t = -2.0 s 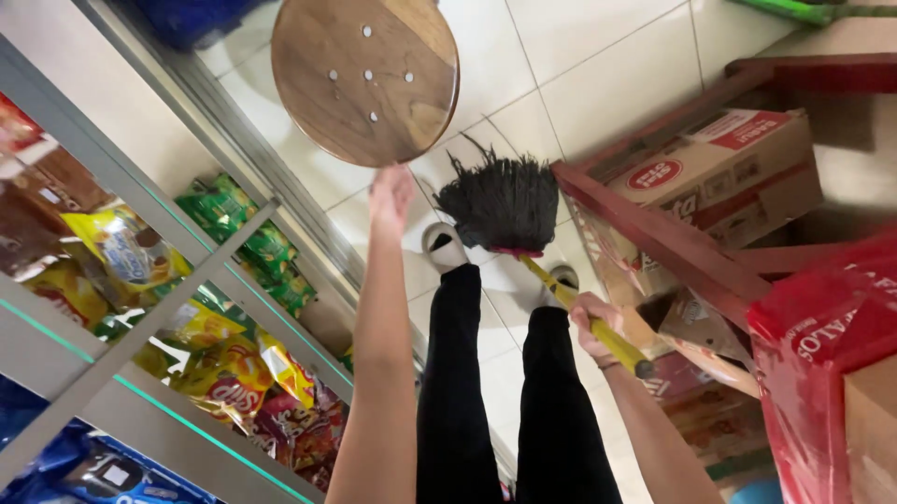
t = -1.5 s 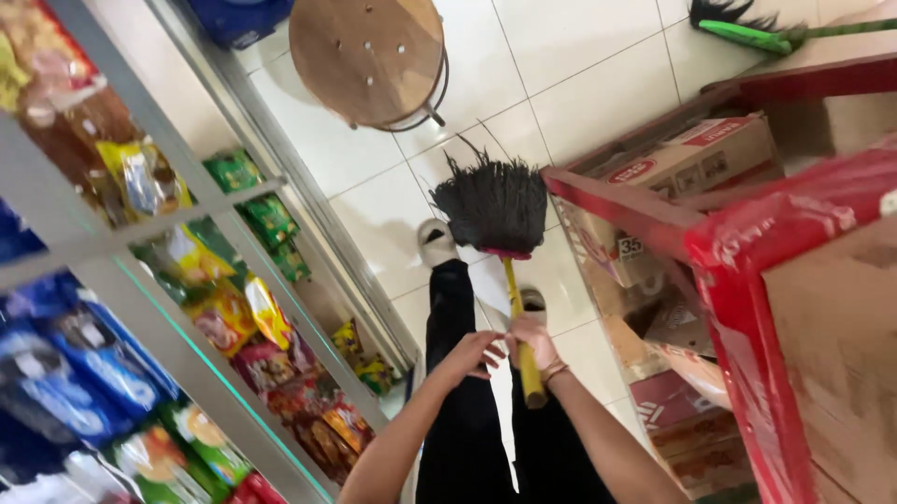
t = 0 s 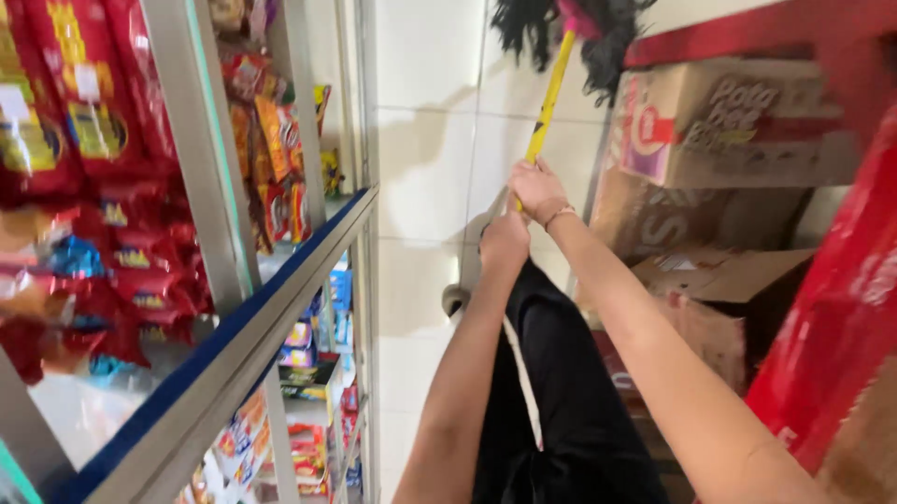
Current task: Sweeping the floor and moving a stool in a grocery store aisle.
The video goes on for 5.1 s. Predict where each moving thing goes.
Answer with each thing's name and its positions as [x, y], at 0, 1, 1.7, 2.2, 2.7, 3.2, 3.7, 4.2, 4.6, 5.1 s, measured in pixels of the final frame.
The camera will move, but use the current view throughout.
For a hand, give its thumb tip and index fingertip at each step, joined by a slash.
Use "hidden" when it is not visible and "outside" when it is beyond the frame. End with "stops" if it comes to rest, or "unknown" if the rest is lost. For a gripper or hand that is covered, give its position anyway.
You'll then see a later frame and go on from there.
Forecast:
black mop with yellow handle: [555, 84] [454, 219] [422, 327] [536, 249] [470, 398] [515, 361] [472, 412] [460, 406] [446, 386] [423, 481]
left hand: [516, 223]/[505, 203] [443, 326]/[437, 309] [400, 487]/[392, 468] [525, 339]/[512, 320] outside [479, 473]/[476, 455] outside outside [443, 439]/[437, 426] outside
right hand: [512, 201]/[514, 201] [449, 280]/[449, 280] [407, 456]/[409, 451] [517, 317]/[514, 311] outside/[438, 502] [477, 448]/[481, 447] outside/[456, 501] [446, 488]/[448, 486] [484, 502]/[482, 493] outside

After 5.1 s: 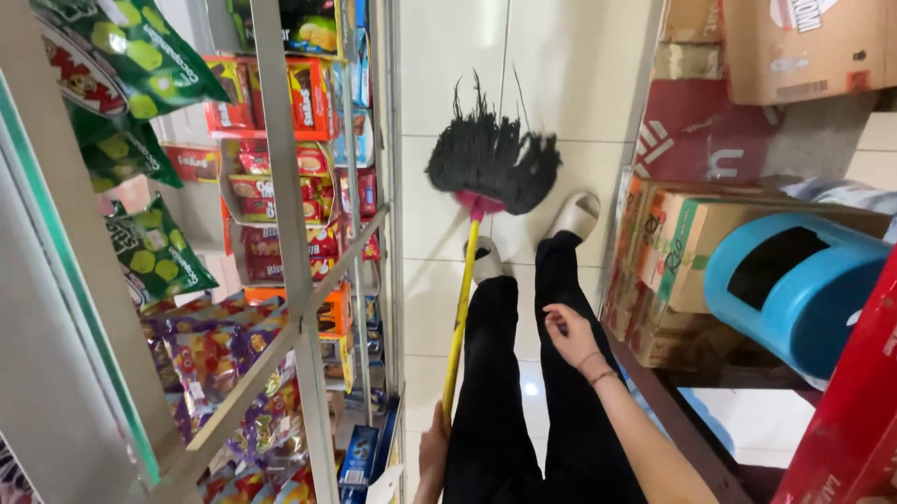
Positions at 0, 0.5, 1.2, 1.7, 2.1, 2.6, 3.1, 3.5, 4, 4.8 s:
black mop with yellow handle: [469, 263] [529, 91] [505, 297] [613, 128] [550, 183] [515, 284] [512, 199] [466, 378] [455, 352] [473, 406]
left hand: [443, 417]/[434, 399] [505, 194]/[500, 188] [453, 433]/[444, 413] [583, 223]/[580, 216] [511, 322]/[505, 305] [507, 419]/[501, 413] [510, 272]/[497, 253] outside/[456, 500] [476, 473]/[462, 454] outside/[452, 496]
right hand: [549, 324]/[547, 311] [583, 360]/[582, 349] [597, 398]/[593, 398] [626, 426]/[623, 423] [619, 438]/[616, 432] [610, 423]/[606, 417] [625, 451]/[621, 444] [570, 490]/[568, 483] [573, 498]/[570, 491] outside

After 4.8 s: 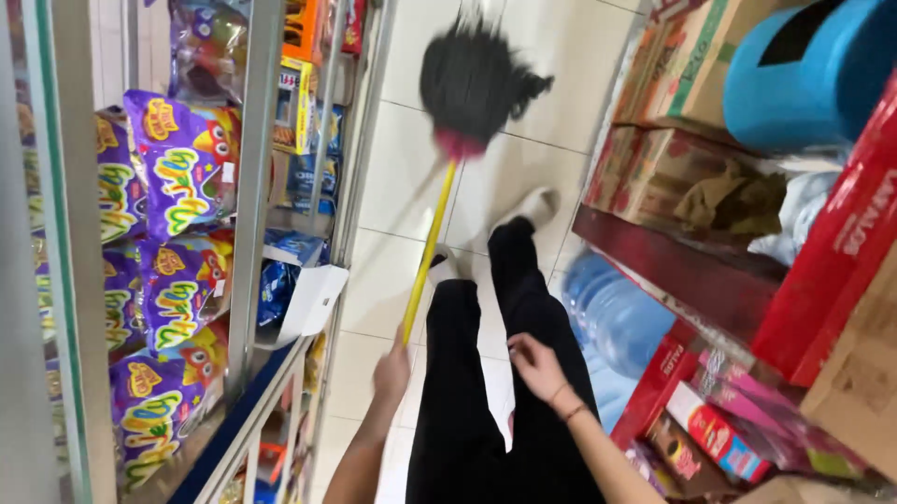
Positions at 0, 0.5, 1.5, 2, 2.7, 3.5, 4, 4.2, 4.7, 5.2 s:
black mop with yellow handle: [440, 210] [503, 179] [508, 292] [550, 197] [469, 277] [412, 401] [405, 441] [447, 399] [505, 364] [505, 415]
left hand: [407, 343]/[398, 316] [460, 306]/[455, 280] [469, 407]/[463, 379] [524, 255]/[519, 247] [466, 389]/[457, 367] outside/[393, 500] outside [412, 489]/[408, 467] [469, 452]/[465, 432] outside/[474, 495]
right hand: [514, 346]/[510, 339] [530, 407]/[527, 398] [548, 440]/[545, 433] [558, 449]/[556, 442] [542, 452]/[538, 446] [509, 492]/[508, 484] outside outside outside outside

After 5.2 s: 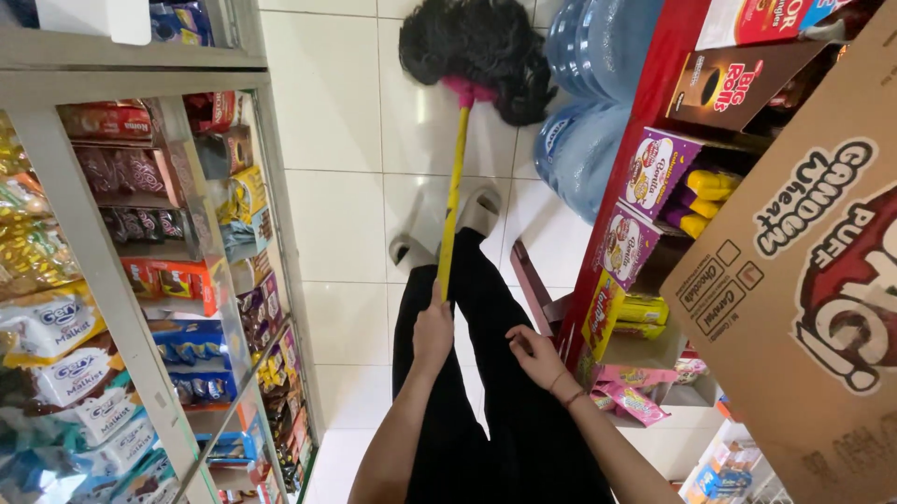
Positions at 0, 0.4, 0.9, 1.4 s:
black mop with yellow handle: [458, 157] [462, 106] [383, 329] [409, 293]
left hand: [447, 301]/[433, 278] [447, 218]/[436, 194] [353, 459]/[345, 434] [390, 406]/[386, 385]
right hand: [511, 345]/[509, 338] [517, 359]/[515, 351] [417, 396]/[415, 389] [466, 432]/[464, 425]

